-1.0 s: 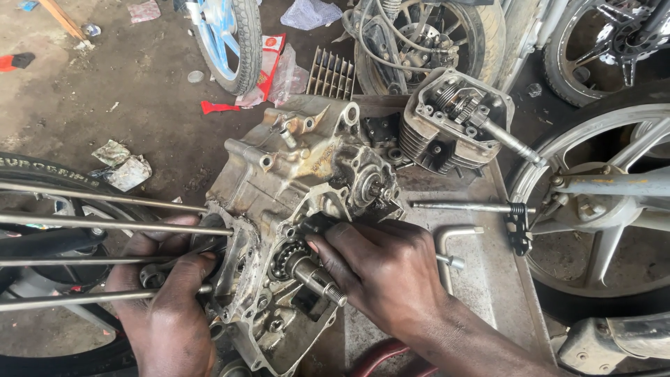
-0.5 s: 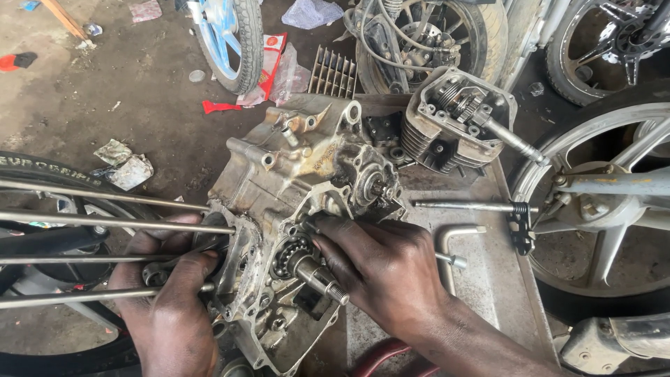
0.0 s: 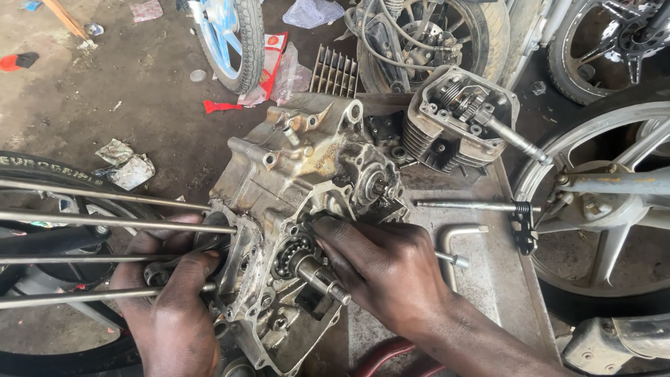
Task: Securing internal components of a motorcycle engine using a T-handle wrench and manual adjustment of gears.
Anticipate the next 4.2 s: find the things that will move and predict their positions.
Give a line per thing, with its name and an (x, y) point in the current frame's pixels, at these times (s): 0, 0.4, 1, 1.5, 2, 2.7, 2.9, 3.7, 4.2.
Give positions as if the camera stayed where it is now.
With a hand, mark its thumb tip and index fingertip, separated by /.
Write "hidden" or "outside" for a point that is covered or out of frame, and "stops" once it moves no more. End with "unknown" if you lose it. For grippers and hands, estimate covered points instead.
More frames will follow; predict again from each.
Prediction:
metal engine crankcase with long studs: (293, 225) (293, 225) (296, 225) (293, 226) (293, 226) (300, 225) (305, 220) stops
Y-shaped three-way socket wrench: (451, 259) (451, 259) (451, 259) (439, 249) (513, 203) (474, 290) (468, 280) (476, 287) (430, 361)
left hand: (209, 254)/(190, 221) (208, 255)/(190, 220) (208, 252)/(190, 222) (207, 250)/(165, 247) (205, 252)/(192, 216) (214, 253)/(195, 212) (218, 255)/(199, 214) (219, 259)/(203, 211) (224, 259)/(204, 211)
right hand: (324, 242)/(317, 227) (330, 248)/(325, 251) (455, 202)/(436, 185) (438, 260)/(430, 254) (479, 229)/(478, 213) (476, 301)/(471, 297) (480, 296)/(455, 272) (491, 299)/(477, 297) (441, 298)/(450, 315)

